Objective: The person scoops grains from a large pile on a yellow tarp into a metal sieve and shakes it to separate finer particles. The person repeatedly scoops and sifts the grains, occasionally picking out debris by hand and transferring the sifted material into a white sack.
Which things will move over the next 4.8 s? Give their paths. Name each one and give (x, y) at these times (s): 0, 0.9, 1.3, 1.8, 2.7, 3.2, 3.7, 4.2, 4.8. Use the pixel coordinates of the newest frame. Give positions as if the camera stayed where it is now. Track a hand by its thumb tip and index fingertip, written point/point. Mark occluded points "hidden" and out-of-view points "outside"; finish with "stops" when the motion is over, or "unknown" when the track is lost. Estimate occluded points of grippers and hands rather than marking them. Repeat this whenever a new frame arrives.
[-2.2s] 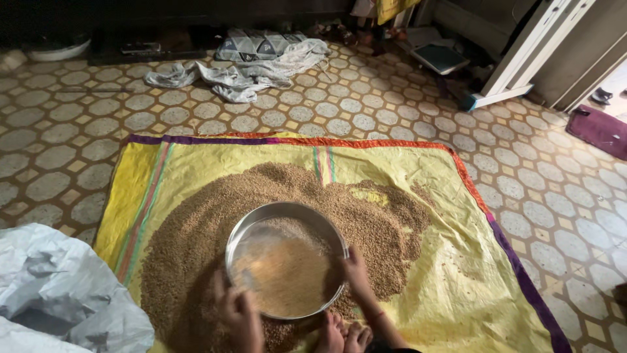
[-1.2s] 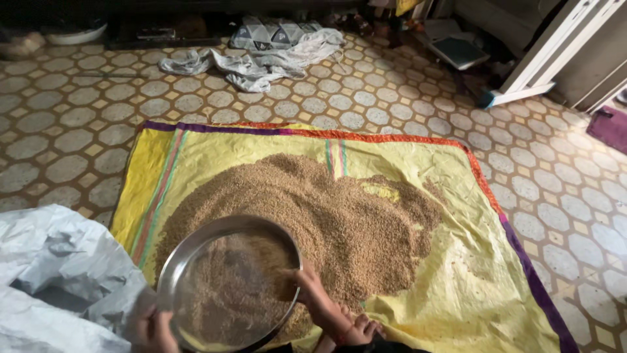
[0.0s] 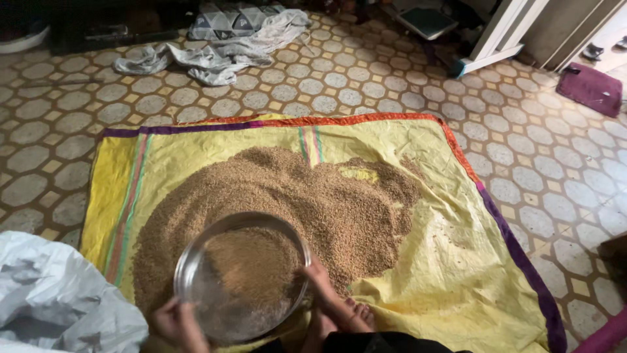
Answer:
round metal sieve: (242, 277) (302, 273) (305, 257) (313, 244) (304, 278) (307, 264) (318, 270) (304, 260) (319, 264)
left hand: (190, 300)/(179, 298) (222, 271)/(235, 261) (218, 276)/(230, 253) (207, 279)/(223, 253) (203, 286)/(222, 261) (182, 291)/(204, 262) (182, 293)/(202, 267) (174, 294)/(193, 269) (174, 297)/(193, 270)
right hand: (307, 265)/(307, 254) (358, 242)/(354, 244) (362, 248)/(356, 248) (370, 245)/(365, 249) (368, 263)/(359, 258) (363, 255)/(359, 255) (356, 270)/(363, 257) (361, 248)/(355, 248) (372, 253)/(366, 254)

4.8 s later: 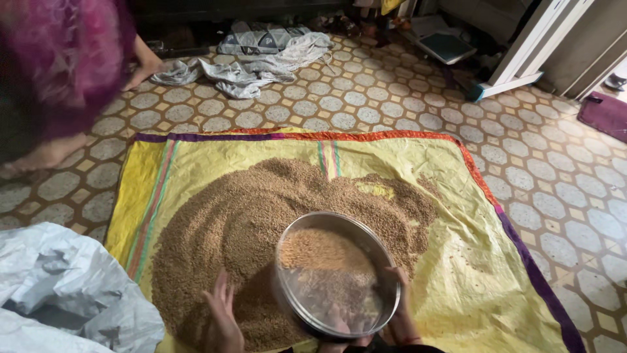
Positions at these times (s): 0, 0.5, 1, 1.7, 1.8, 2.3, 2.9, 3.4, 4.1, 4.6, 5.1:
round metal sieve: (338, 275) (334, 280) (298, 288) (344, 276) (378, 267) (320, 291) (306, 290) (347, 249) (291, 224) (282, 247) (287, 255)
left hand: (201, 294)/(219, 270) (197, 292)/(224, 266) (213, 287)/(235, 276) (267, 266)/(271, 265) (254, 265)/(267, 258) (206, 286)/(225, 273) (208, 284)/(228, 272) (224, 269)/(241, 260) (252, 215)/(256, 223) (233, 237)/(233, 235) (227, 276)/(221, 264)
right hand: (392, 267)/(386, 267) (391, 266)/(383, 268) (360, 274)/(354, 275) (395, 275)/(394, 273) (427, 274)/(422, 271) (387, 272)/(378, 271) (379, 274)/(368, 273) (403, 255)/(400, 255) (340, 226)/(336, 216) (332, 240)/(333, 227) (338, 245)/(341, 235)

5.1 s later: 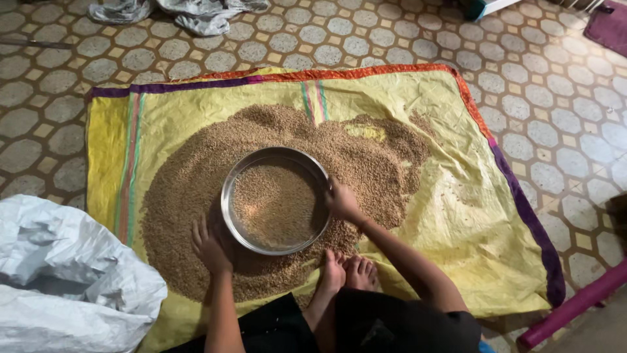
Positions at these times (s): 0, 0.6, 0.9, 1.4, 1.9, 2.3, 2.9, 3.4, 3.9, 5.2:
round metal sieve: (277, 200) (286, 191) (283, 193) (285, 193) (282, 184) (278, 187) (271, 196) (264, 202) (278, 194) (266, 189)
left hand: (216, 226)/(209, 215) (227, 225)/(217, 213) (223, 225)/(214, 213) (219, 191)/(219, 188) (236, 180)/(228, 164) (230, 193)/(226, 193) (224, 200)/(217, 199) (221, 220)/(214, 217) (246, 233)/(232, 224) (221, 206)/(215, 203)
right hand: (329, 187)/(330, 176) (329, 179)/(332, 172) (326, 178)/(330, 167) (327, 178)/(330, 166) (324, 181)/(331, 164) (318, 162)/(325, 146) (307, 176)/(316, 162) (311, 184)/(315, 169) (326, 199)/(331, 179) (317, 186)/(319, 176)

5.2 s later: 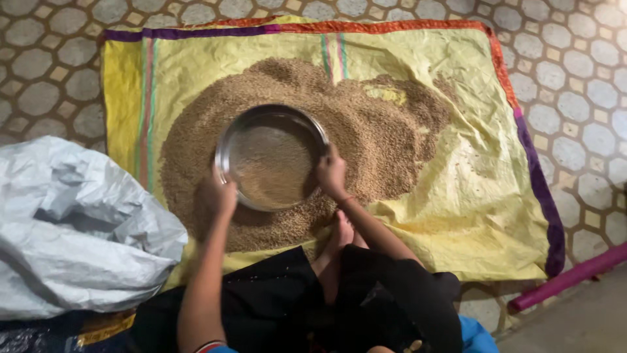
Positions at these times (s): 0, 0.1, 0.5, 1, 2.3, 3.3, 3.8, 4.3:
round metal sieve: (272, 157) (264, 163) (280, 157) (287, 157) (288, 143) (319, 160) (334, 170) (320, 166)
left hand: (227, 171)/(220, 168) (222, 177)/(217, 176) (233, 171)/(229, 171) (244, 175)/(234, 172) (241, 158)/(238, 152) (259, 175)/(258, 170) (216, 203)/(228, 193) (207, 201)/(223, 187)
right hand: (324, 157)/(327, 147) (322, 157)/(324, 145) (330, 158)/(334, 149) (339, 159)/(347, 139) (340, 158)/(345, 128) (367, 168)/(364, 167) (376, 179)/(384, 173) (377, 169)/(376, 171)

